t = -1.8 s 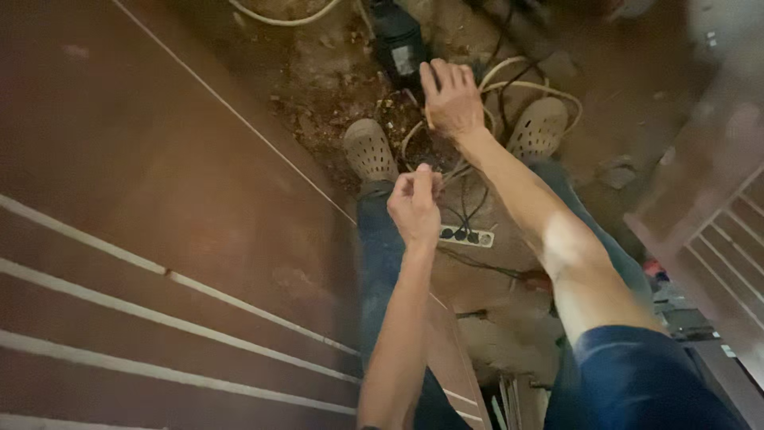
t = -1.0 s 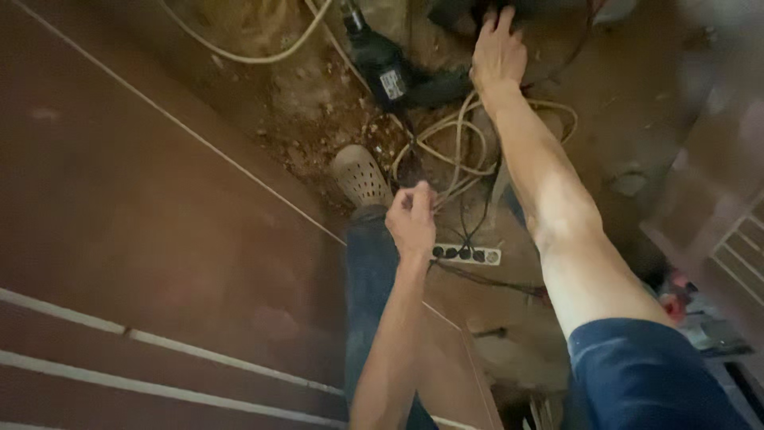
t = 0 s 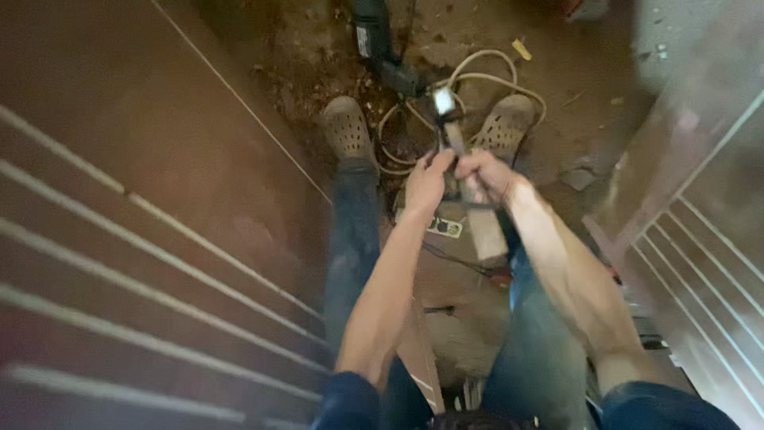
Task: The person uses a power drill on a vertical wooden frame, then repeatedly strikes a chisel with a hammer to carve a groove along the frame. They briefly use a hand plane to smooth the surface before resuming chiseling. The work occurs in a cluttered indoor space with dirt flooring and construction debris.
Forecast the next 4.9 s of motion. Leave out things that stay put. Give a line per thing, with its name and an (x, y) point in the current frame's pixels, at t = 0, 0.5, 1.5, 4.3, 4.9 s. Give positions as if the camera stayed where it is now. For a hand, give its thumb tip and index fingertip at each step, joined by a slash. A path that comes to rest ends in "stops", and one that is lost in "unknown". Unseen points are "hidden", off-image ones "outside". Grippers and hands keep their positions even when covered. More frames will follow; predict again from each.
hammer with steel head and wooden handle: (463, 161) (462, 201) outside outside outside
chisel with worn wooden handle: (439, 161) (397, 225) outside hidden hidden
left hand: (448, 152)/(435, 153) (403, 207)/(416, 214) outside/(335, 423) unknown
right hand: (450, 162)/(457, 173) (439, 207)/(444, 211) outside/(584, 329) outside outside

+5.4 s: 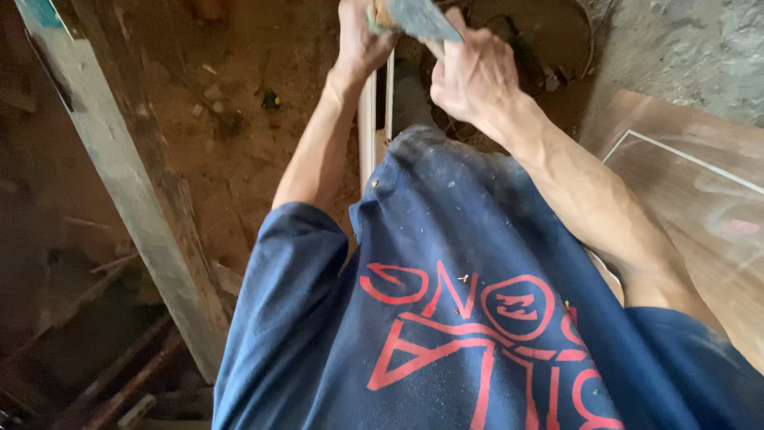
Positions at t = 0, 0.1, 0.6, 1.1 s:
hammer with steel head and wooden handle: (437, 38) (439, 49) (442, 59) (505, 79)
chisel with worn wooden handle: (380, 17) (385, 48) (393, 79) (378, 24)
left hand: (398, 16)/(402, 3) (399, 39)/(399, 18) (380, 40)/(396, 41) (409, 14)/(397, 20)
right hand: (451, 61)/(454, 51) (450, 76)/(451, 44) (450, 84)/(446, 56) (491, 84)/(504, 57)

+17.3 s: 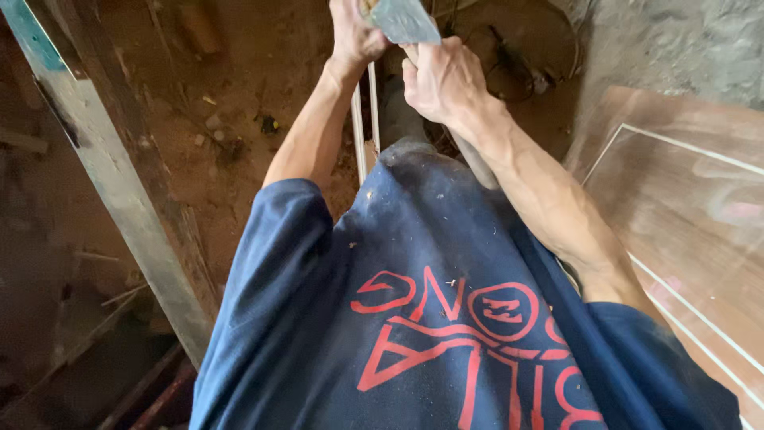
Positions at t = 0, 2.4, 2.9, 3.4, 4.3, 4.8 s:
hammer with steel head and wooden handle: (420, 54) (434, 44) (458, 20) (425, 30) (471, 63) (462, 37)
left hand: (404, 10)/(395, 3) outside unknown
right hand: (413, 57)/(417, 64) (408, 54)/(426, 49) (415, 24)/(424, 4) (416, 24)/(412, 20) (441, 52)/(455, 39) (420, 33)/(432, 5)

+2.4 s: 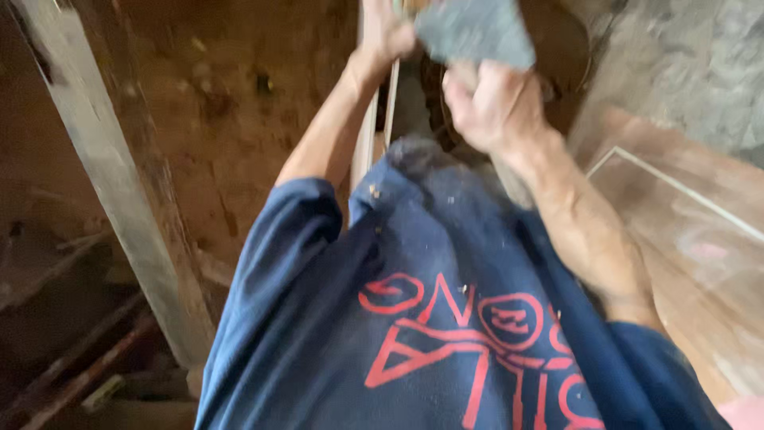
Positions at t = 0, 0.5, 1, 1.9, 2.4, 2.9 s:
hammer with steel head and wooden handle: (480, 66) (518, 58) (474, 49) (512, 91) (518, 75) (482, 62)
right hand: (453, 70)/(470, 67) (474, 52)/(488, 34) (467, 42)/(462, 35) (486, 75)/(500, 62) (478, 62)/(496, 37) (470, 51)/(474, 36)

